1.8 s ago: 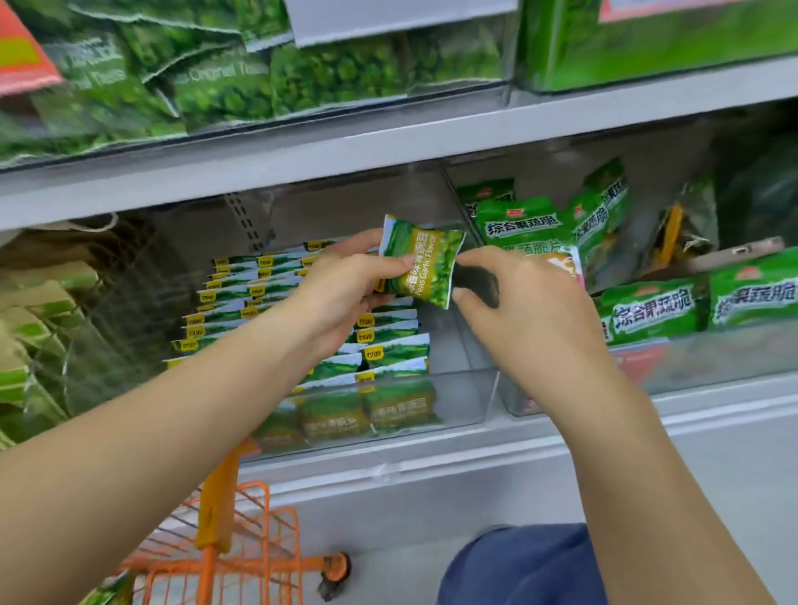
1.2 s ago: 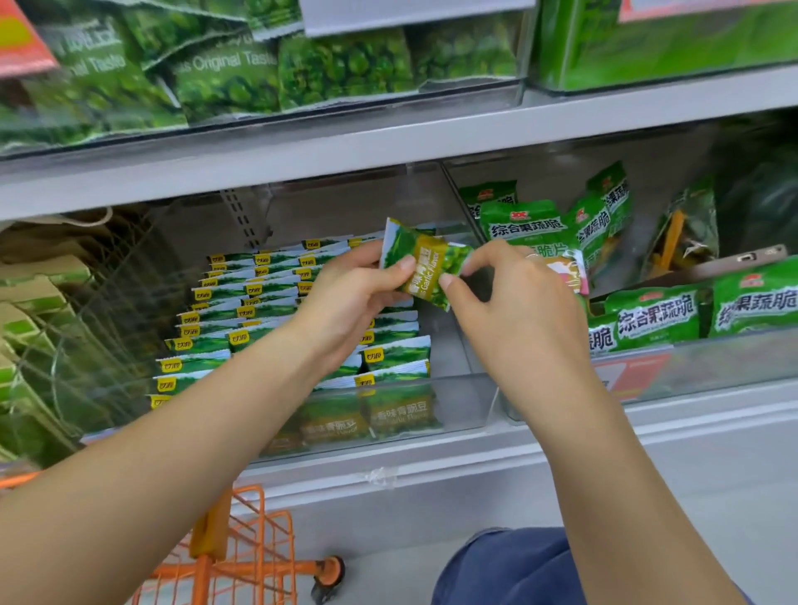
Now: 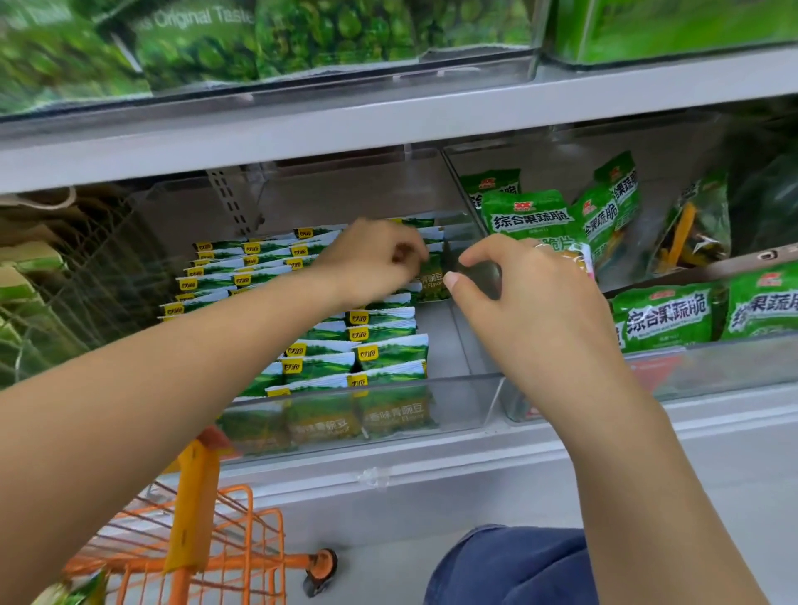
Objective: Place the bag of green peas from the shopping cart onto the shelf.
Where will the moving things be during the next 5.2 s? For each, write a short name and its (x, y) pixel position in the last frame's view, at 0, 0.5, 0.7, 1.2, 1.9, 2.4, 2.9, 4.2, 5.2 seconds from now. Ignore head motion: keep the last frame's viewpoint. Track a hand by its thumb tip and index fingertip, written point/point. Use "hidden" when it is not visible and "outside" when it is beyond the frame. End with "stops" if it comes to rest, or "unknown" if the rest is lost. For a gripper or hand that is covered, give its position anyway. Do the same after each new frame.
small green pea packet: hidden hidden hidden hidden outside outside outside (409, 263) (302, 356)
left hand: (416, 251)/(431, 262) (409, 325)/(385, 336) (447, 297)/(414, 313) (414, 287)/(415, 312) outside outside (22, 415)/(54, 445) (229, 411)/(227, 412) outside
right hand: (449, 263)/(457, 245) (447, 265)/(455, 244) (447, 263)/(455, 240) (427, 276)/(442, 249) outside outside (35, 574)/(56, 531) (433, 276)/(423, 254) outside

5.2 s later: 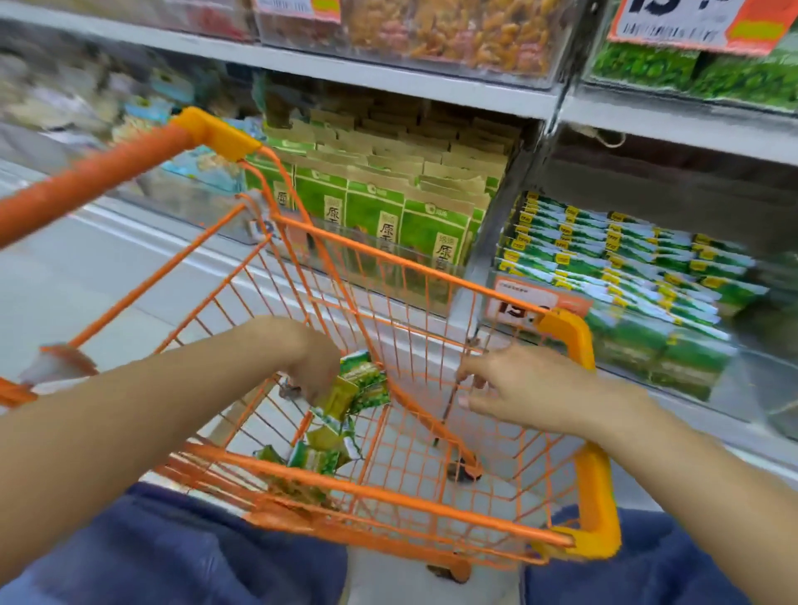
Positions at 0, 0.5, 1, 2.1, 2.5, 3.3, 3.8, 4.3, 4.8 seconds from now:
small green pea packet: (337, 397) (330, 433) (467, 365) (698, 276) (765, 288) hidden hidden (727, 301) (717, 286)
left hand: (316, 398)/(301, 391) (344, 426)/(324, 413) (479, 310)/(440, 339) (644, 313)/(635, 293) (602, 308)/(568, 281) (585, 306)/(553, 298) stops
right hand: (452, 395)/(448, 372) (456, 400)/(457, 378) (486, 339)/(461, 329) (702, 283)/(693, 272) (774, 293)/(795, 284) (743, 314)/(743, 319) (727, 320)/(711, 302) (735, 316)/(762, 313) (763, 294)/(749, 298)

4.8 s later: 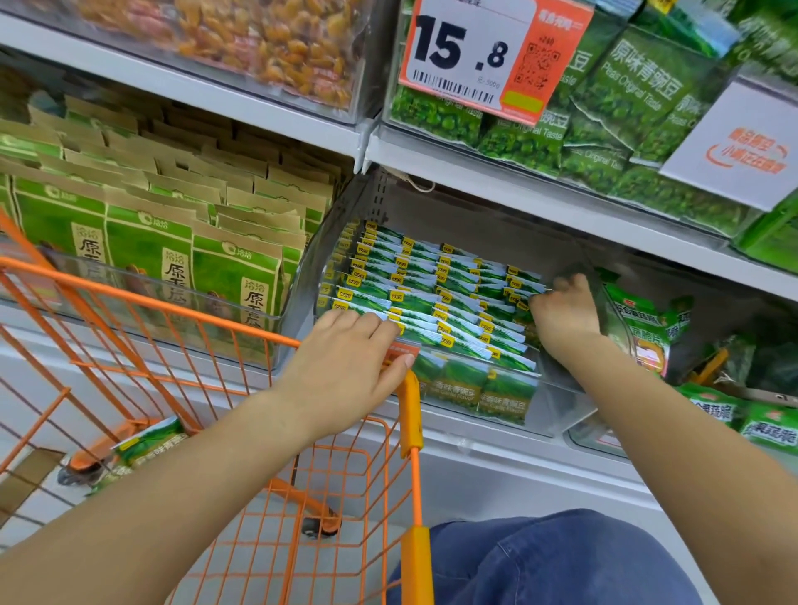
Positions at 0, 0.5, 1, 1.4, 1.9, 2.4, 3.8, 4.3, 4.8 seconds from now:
small green pea packet: (525, 314) (528, 327) (533, 347) (533, 347) (533, 347) hidden hidden hidden hidden
small green pea packet: hidden hidden (159, 465) (174, 456) (263, 487) (551, 325) (540, 339) stops
small green pea packet: (105, 577) (105, 577) (105, 577) (105, 577) (105, 577) (105, 577) (105, 577) (118, 581) (183, 571)
left hand: (409, 352)/(386, 344) (414, 347)/(407, 315) (138, 462)/(138, 438) (176, 465)/(158, 411) (256, 487)/(221, 478) (444, 358)/(422, 331) (386, 354)/(376, 357) (143, 570)/(107, 565) (202, 557)/(183, 545)
right hand: (555, 320)/(546, 324) (499, 287)/(490, 283) (272, 458)/(265, 438) (280, 471)/(283, 439) (263, 469)/(268, 396) (532, 333)/(542, 312) (400, 343)/(390, 334) (279, 484)/(285, 453) (268, 462)/(279, 441)

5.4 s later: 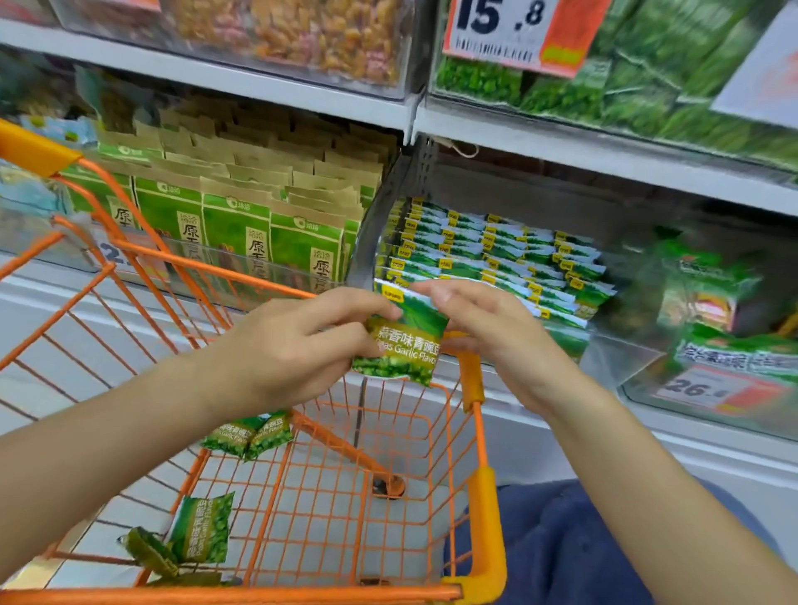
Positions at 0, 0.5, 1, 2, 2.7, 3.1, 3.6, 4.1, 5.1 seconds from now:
small green pea packet: (401, 333) (634, 273) (587, 298) (596, 307) (596, 307) (596, 307) (596, 307) hidden hidden
small green pea packet: (202, 528) (202, 528) (202, 528) (202, 528) (271, 491) (408, 326) (491, 317) (613, 300) (604, 311)
left hand: (359, 329)/(376, 337) (461, 345)/(439, 294) (457, 350)/(442, 289) (292, 409)/(276, 421) (279, 460)/(278, 462) (421, 252)/(410, 280) (476, 308)/(476, 301) (457, 352)/(442, 300) (432, 307)/(440, 280)
right hand: (419, 293)/(406, 292) (625, 274)/(621, 258) (591, 301)/(594, 297) (371, 370)/(360, 369) (356, 384)/(358, 370) (405, 318)/(407, 308) (497, 308)/(513, 263) (645, 293)/(629, 269) (557, 260)/(559, 256)

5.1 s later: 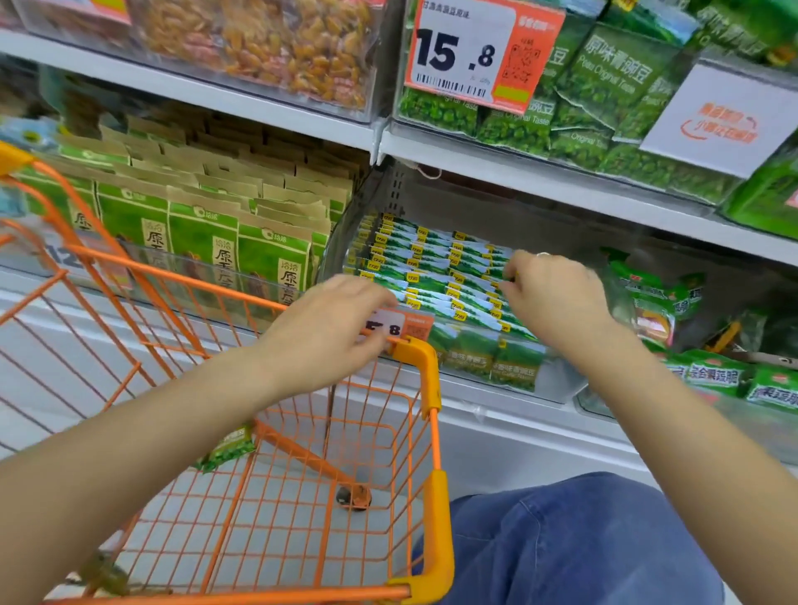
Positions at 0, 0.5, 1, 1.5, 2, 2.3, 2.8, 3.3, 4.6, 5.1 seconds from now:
small green pea packet: (102, 575) (177, 518) (241, 470) (374, 333) (430, 343) (595, 282) (553, 325) (539, 319) (558, 338) (558, 338)
right hand: (512, 277)/(515, 274) (300, 406)/(300, 399) (307, 371)/(308, 372) (393, 312)/(368, 302) (415, 365)/(414, 327) (570, 296)/(580, 273) (554, 336)/(561, 317) (553, 324)/(540, 314) (367, 350)/(365, 346) (333, 386)/(332, 374)

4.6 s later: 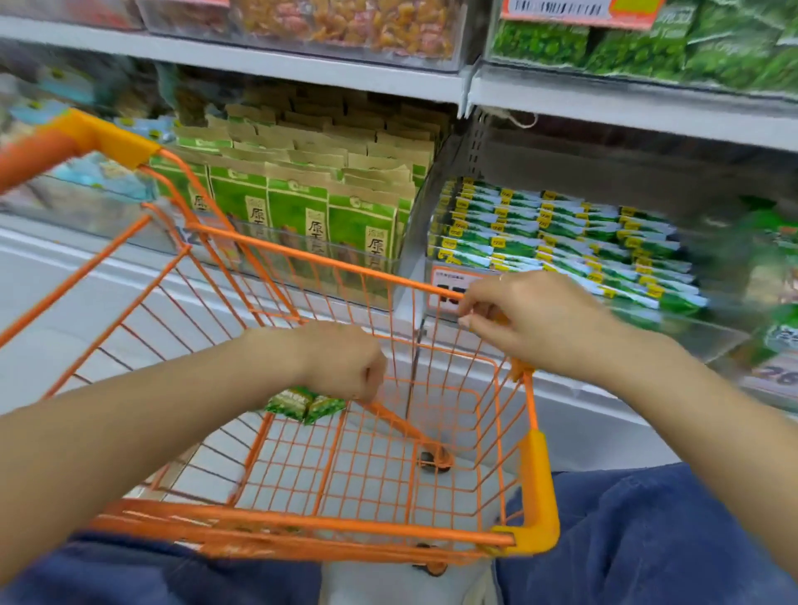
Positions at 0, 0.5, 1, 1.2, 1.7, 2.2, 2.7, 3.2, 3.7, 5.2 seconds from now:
small green pea packet: hidden hidden (353, 466) (419, 344) (491, 275) (733, 243) (676, 315) (673, 324) (663, 320) (689, 317)
small green pea packet: (291, 402) (291, 402) (291, 402) (291, 402) (291, 402) hidden hidden hidden hidden (375, 365)
right hand: (458, 315)/(453, 311) (421, 351)/(419, 341) (420, 341)/(423, 342) (441, 301)/(449, 345) (481, 292)/(490, 276) (713, 257)/(721, 224) (689, 301)/(684, 299) (683, 311)/(695, 309) (690, 287)/(685, 298) (429, 310)/(427, 315)

